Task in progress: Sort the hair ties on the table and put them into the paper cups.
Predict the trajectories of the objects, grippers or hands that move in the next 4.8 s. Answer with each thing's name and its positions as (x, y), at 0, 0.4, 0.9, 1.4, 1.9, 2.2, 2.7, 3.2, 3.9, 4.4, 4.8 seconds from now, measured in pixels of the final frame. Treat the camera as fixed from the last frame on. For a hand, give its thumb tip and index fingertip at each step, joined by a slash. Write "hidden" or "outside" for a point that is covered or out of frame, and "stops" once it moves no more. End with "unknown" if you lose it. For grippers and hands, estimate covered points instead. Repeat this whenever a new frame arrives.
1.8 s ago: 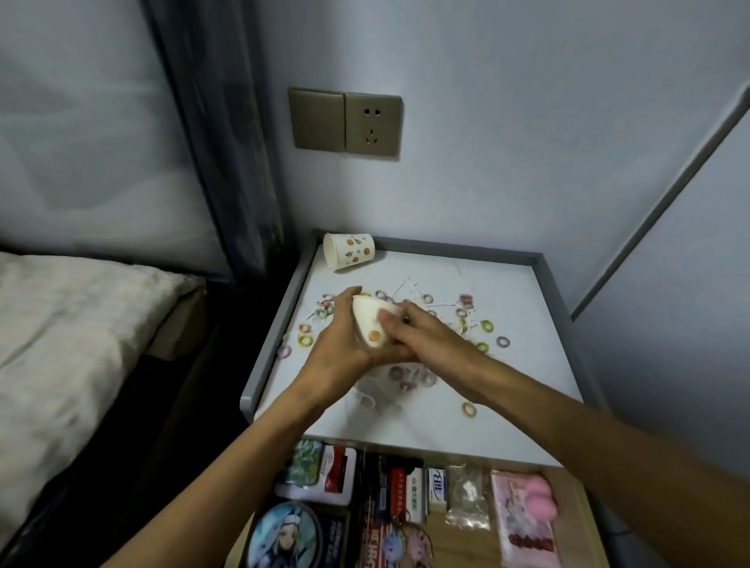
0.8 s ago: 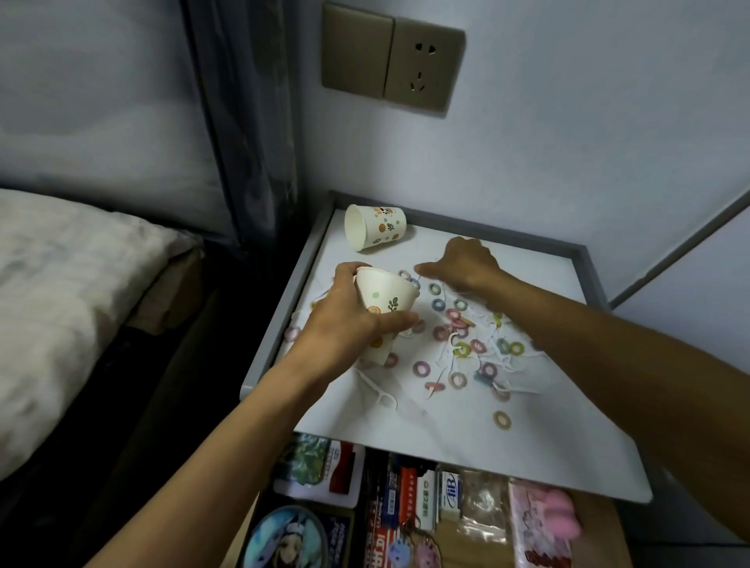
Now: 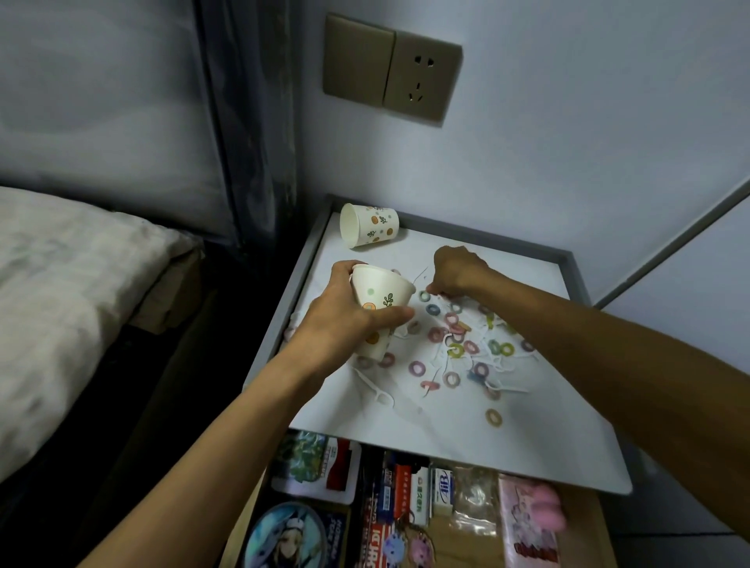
patterned paper cup: (380, 301) (376, 296) (367, 288) (370, 291) (404, 320) (426, 342) (449, 369) (456, 371) (460, 375) (456, 379) (458, 382)
white dental floss pick: (420, 279) (434, 287) (418, 268) (426, 280) (434, 286) (446, 328) hidden hidden hidden hidden hidden
bunch of white dental floss picks: (544, 343) (544, 343) (544, 343) (544, 343) (544, 343) (544, 343) (544, 343) (555, 347) (528, 377) (523, 384) (534, 368)
left hand: (412, 312)/(374, 271) (410, 306)/(371, 266) (402, 298)/(365, 257) (400, 308)/(362, 258) (422, 367)/(400, 273) (438, 388)/(436, 301) (472, 413)/(458, 333) (478, 415)/(465, 335) (485, 418)/(469, 338) (478, 423)/(464, 343) (482, 427)/(468, 346)
right hand: (430, 289)/(443, 282) (432, 278)/(443, 285) (427, 275)/(417, 265) (431, 278)/(435, 272) (429, 295)/(425, 287) (438, 333)/(432, 320) (538, 339)/(534, 325) (562, 339)/(562, 348) (519, 383)/(521, 369) (517, 387)/(526, 382) (520, 369)/(522, 362)

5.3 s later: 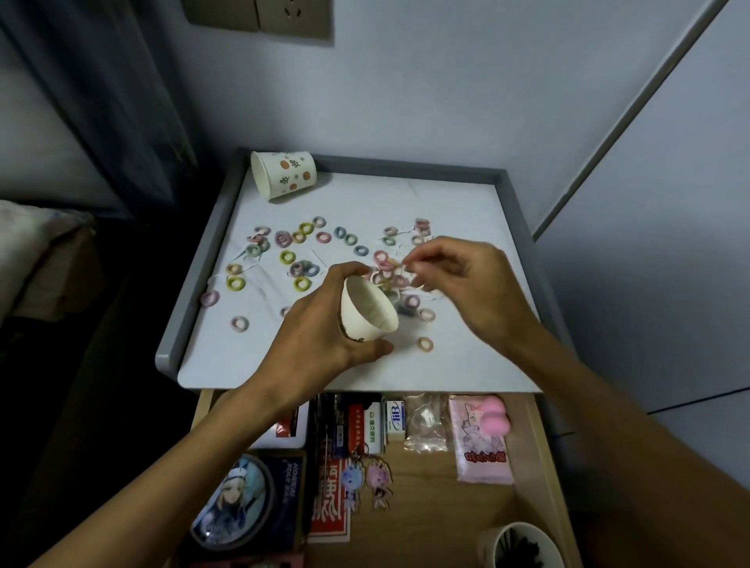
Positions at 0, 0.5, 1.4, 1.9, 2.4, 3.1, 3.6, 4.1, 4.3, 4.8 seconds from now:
patterned paper cup: (366, 310) (351, 299) (354, 302) (356, 297) (351, 294) (354, 302) (359, 306) (359, 308) (363, 310) (369, 325)
bunch of white dental floss picks: (404, 268) (430, 285) (451, 302) (425, 284) (428, 285) (444, 297) (456, 305) (457, 283) (406, 294) (393, 315)
left hand: (391, 348)/(369, 271) (381, 331)/(352, 259) (383, 335)/(356, 263) (387, 331)/(358, 258) (382, 326)/(351, 253) (384, 335)/(357, 262) (388, 338)/(360, 265) (388, 344)/(363, 269) (388, 346)/(366, 270) (400, 364)/(387, 267)
right hand: (416, 269)/(407, 260) (429, 299)/(430, 292) (454, 305)/(466, 301) (425, 285)/(429, 274) (431, 288)/(443, 286) (466, 302)/(469, 305) (457, 309)/(468, 301) (452, 288)/(458, 282) (411, 298)/(409, 297) (381, 332)/(364, 322)

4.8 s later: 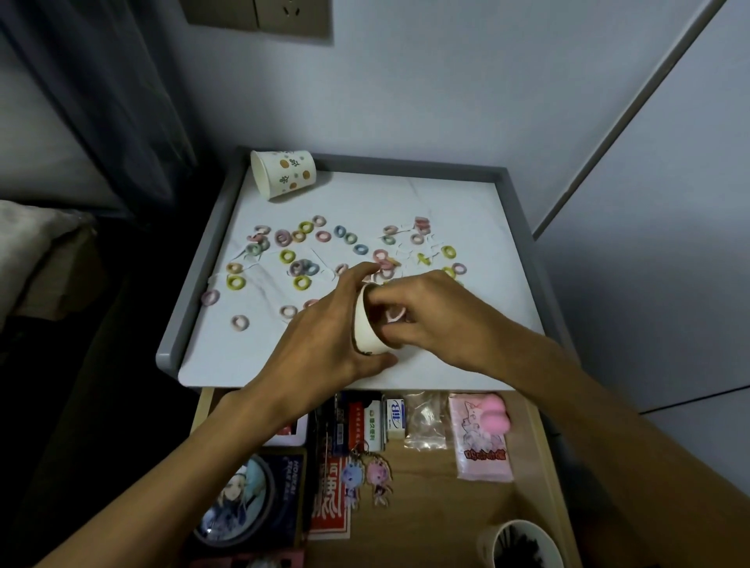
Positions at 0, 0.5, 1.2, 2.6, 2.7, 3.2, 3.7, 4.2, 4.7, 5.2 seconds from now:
patterned paper cup: (368, 323) (368, 313) (362, 310) (333, 279) (333, 278) (333, 277) (330, 276) (327, 275) (331, 277) (323, 274)
bunch of white dental floss picks: (393, 314) (378, 302) hidden hidden hidden hidden hidden hidden hidden hidden
bunch of white dental floss picks: hidden hidden hidden (434, 248) (434, 248) (434, 248) (448, 252) (435, 249) (436, 251) (427, 263)
left hand: (399, 362)/(386, 265) (392, 355)/(369, 260) (393, 353)/(367, 256) (372, 319)/(332, 229) (372, 319)/(333, 228) (371, 318)/(332, 228) (370, 315)/(330, 228) (364, 312)/(323, 225) (367, 316)/(328, 229) (360, 312)/(320, 225)
right hand: (380, 330)/(363, 320) (389, 292)/(381, 278) (374, 314)/(369, 294) (459, 229)/(441, 227) (466, 228)/(448, 228) (448, 260)/(450, 253) (459, 257)/(452, 249) (440, 263)/(429, 255) (445, 247)/(446, 245) (423, 268)/(436, 255)

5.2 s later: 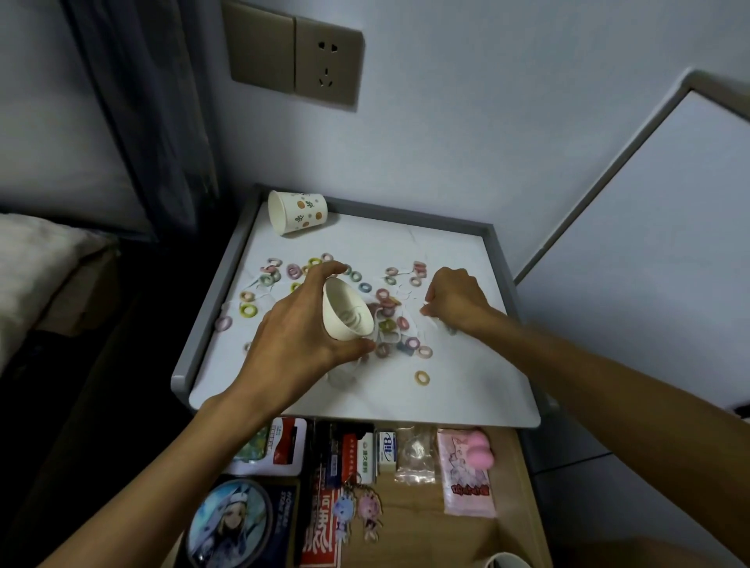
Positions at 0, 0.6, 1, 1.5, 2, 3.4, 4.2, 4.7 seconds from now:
patterned paper cup: (346, 310) (342, 310) (345, 315) (344, 313) (347, 312) (338, 300) stops
bunch of white dental floss picks: (427, 305) (429, 297) (368, 307) (348, 296) (356, 314) hidden hidden hidden
bunch of white dental floss picks: (405, 273) (405, 273) hidden hidden hidden (406, 270) (418, 272) (428, 279)
left hand: (376, 347)/(345, 267) (371, 347)/(342, 268) (376, 350)/(347, 267) (379, 349)/(351, 266) (378, 348)/(348, 265) (367, 335)/(338, 257) stops
right hand: (420, 309)/(431, 298) (425, 290)/(436, 295) (370, 301)/(364, 308) (355, 304)/(335, 290) (366, 315)/(346, 291) (416, 262)/(411, 261) (419, 263)/(412, 261) (427, 266)/(419, 274)

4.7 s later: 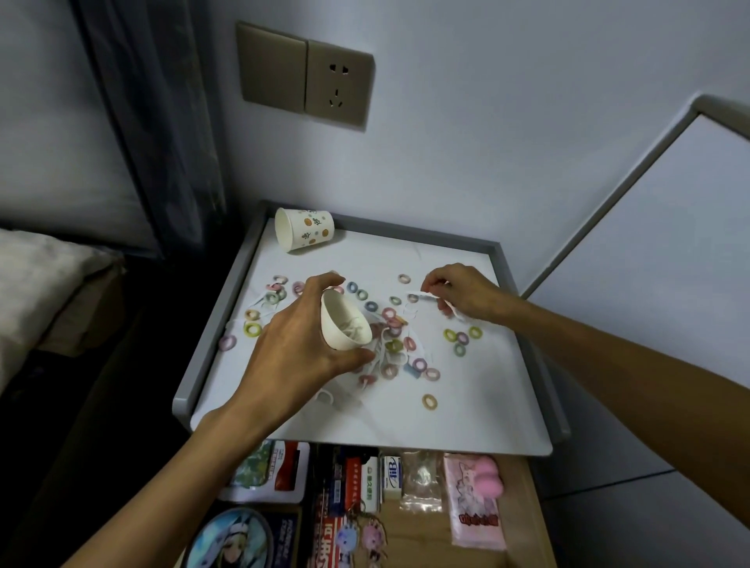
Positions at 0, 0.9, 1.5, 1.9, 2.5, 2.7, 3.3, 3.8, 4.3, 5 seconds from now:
patterned paper cup: (343, 321) (342, 321) (340, 319) (340, 321) (339, 319) (340, 323) (339, 330) (324, 307) stops
bunch of white dental floss picks: (436, 299) (408, 303) hidden hidden (411, 274) (410, 250) (350, 332) hidden hidden hidden
left hand: (373, 357)/(344, 277) (373, 358)/(341, 278) (372, 358)/(340, 277) (372, 359)/(340, 280) (370, 356)/(338, 278) (372, 360)/(341, 280) (372, 362)/(336, 274) (359, 341)/(318, 264) (362, 343)/(322, 269) (363, 343)/(322, 271)
right hand: (435, 286)/(427, 293) (398, 315)/(409, 297) (395, 308)/(399, 283) (406, 300)/(413, 292) (407, 258)/(406, 262) (410, 247)/(402, 253) (338, 322)/(338, 330) (425, 318)/(429, 312) (427, 322)/(431, 315) (402, 331)/(427, 334)

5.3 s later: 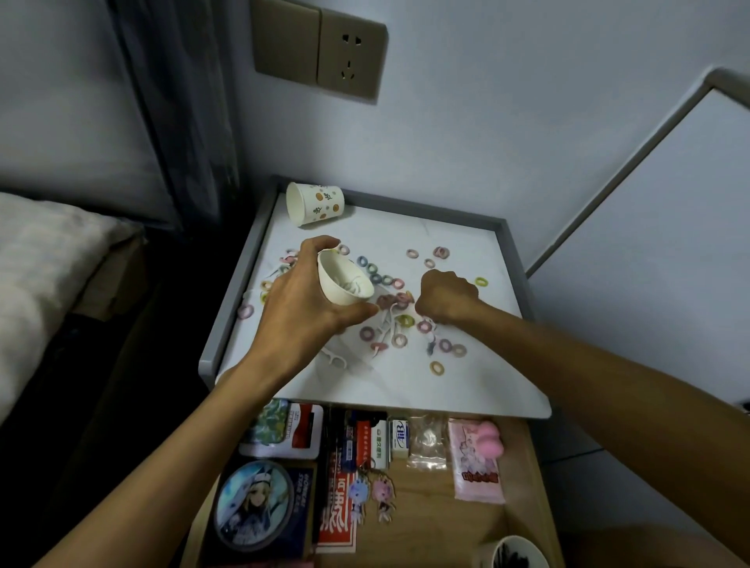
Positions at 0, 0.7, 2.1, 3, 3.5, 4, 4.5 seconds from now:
white dental floss pick: (431, 331) (439, 291) hidden hidden hidden hidden hidden
white dental floss pick: (382, 337) (382, 337) (382, 337) (382, 337) (388, 338) (400, 338) (398, 343)
right hand: (430, 304)/(430, 304) (437, 282)/(438, 277) (408, 319)/(409, 309) (418, 320)/(428, 331) (396, 320)/(412, 322) (416, 307)/(416, 310) (412, 312)/(413, 307)

